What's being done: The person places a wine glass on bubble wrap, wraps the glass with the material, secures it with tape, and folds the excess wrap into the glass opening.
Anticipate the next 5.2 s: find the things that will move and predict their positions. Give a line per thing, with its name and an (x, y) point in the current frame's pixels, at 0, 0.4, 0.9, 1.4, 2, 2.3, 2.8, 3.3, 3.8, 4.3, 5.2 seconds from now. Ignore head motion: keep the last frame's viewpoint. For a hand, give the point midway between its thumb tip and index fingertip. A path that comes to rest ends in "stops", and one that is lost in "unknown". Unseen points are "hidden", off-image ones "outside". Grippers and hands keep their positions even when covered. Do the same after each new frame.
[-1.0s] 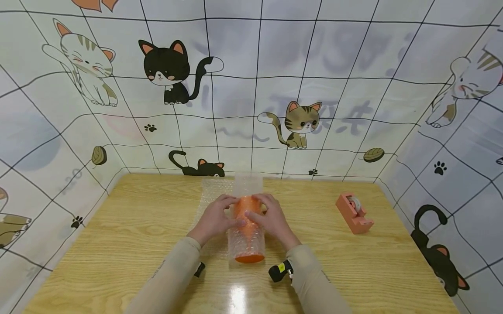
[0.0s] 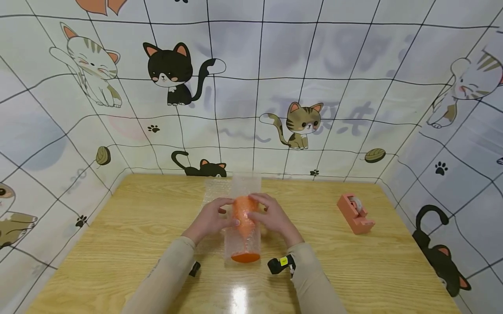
orange plastic wine glass: (245, 228) (243, 227) (243, 228) (243, 228) (249, 229) (251, 229) (252, 229) (251, 230) (250, 230) (252, 231) (256, 232)
clear bubble wrap sheet: (233, 218) (231, 218) (230, 218) (230, 218) (236, 218) (238, 219) (239, 219) (239, 220) (238, 219) (241, 220) (246, 221)
left hand: (241, 212) (238, 212) (237, 212) (236, 212) (241, 215) (242, 216) (243, 218) (242, 218) (240, 219) (243, 221) (247, 223)
right hand: (251, 205) (249, 206) (249, 207) (252, 205) (256, 206) (257, 206) (258, 205) (258, 204) (256, 205) (258, 204) (266, 204)

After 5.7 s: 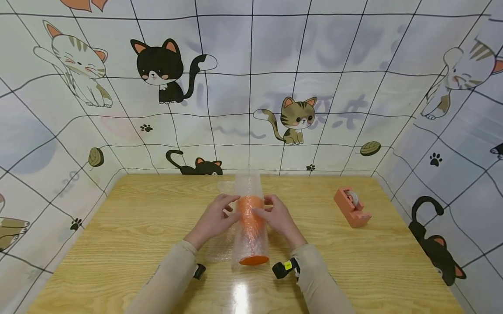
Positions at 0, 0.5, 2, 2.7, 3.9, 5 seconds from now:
left hand: (245, 207) (248, 210) (238, 213) (235, 216) (244, 213) (235, 218)
right hand: (261, 203) (257, 204) (251, 206) (249, 208) (257, 209) (253, 209)

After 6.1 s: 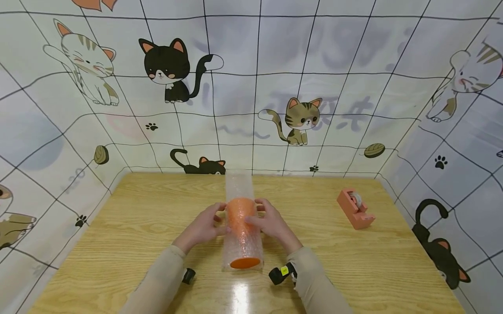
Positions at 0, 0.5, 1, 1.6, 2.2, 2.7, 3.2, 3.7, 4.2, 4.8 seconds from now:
orange plastic wine glass: (243, 232) (241, 232) (240, 232) (245, 231) (250, 231) (255, 233) (255, 233) (254, 233) (255, 233) (261, 233)
clear bubble wrap sheet: (242, 221) (240, 221) (238, 220) (244, 220) (250, 220) (255, 221) (256, 221) (254, 221) (255, 221) (259, 220)
left hand: (232, 217) (235, 207) (236, 209) (243, 211) (247, 215) (248, 219) (247, 221) (246, 221) (246, 223) (250, 227)
right hand: (253, 209) (249, 209) (249, 213) (255, 211) (265, 208) (270, 206) stops

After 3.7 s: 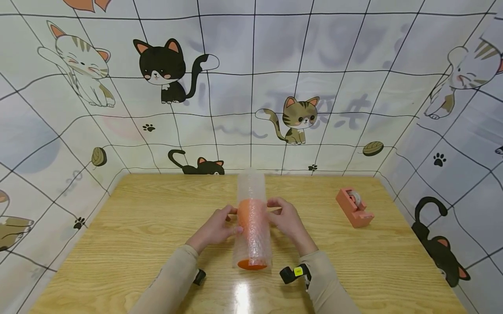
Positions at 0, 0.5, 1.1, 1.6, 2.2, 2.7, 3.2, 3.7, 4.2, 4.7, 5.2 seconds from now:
left hand: (244, 221) (244, 223) (249, 227) (248, 225) (254, 212) (252, 213) (249, 213) (248, 214) (248, 216) (247, 218) (248, 220)

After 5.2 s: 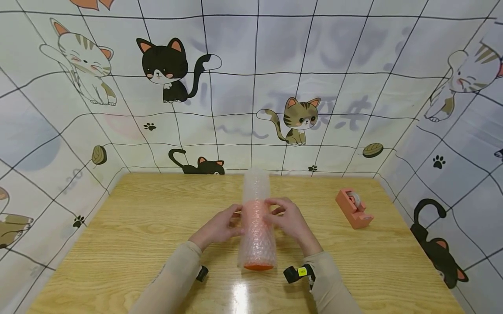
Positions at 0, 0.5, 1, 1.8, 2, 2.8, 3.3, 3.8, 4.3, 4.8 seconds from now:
orange plastic wine glass: (258, 234) (257, 234) (256, 234) (254, 234) (254, 234) (255, 233) (257, 230) (259, 226) (260, 224) (261, 218)
clear bubble wrap sheet: (257, 221) (257, 221) (256, 221) (254, 221) (254, 221) (255, 220) (257, 215) (259, 209) (260, 205) (262, 199)
left hand: (249, 220) (247, 220) (254, 207) (254, 210) (253, 210) (253, 208) (251, 203) (254, 200) (256, 198) (256, 196)
right hand: (268, 209) (265, 210) (263, 210) (269, 209) (267, 212) (265, 213) (267, 209) (270, 203) (272, 201) (274, 199)

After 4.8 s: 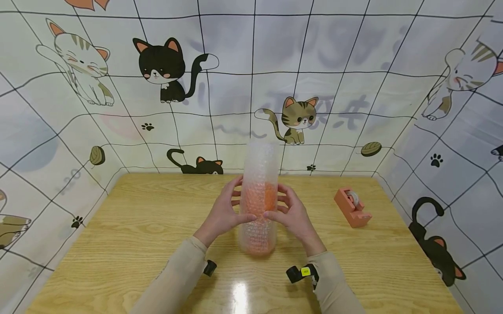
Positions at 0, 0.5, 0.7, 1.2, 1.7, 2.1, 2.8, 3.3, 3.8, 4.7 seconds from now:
orange plastic wine glass: (259, 218) (261, 212) (260, 212) (261, 210) (261, 211) (260, 212) (260, 217) (260, 221) (261, 225) (264, 234)
clear bubble wrap sheet: (260, 199) (262, 193) (262, 193) (263, 191) (263, 191) (263, 192) (261, 197) (261, 201) (263, 205) (264, 216)

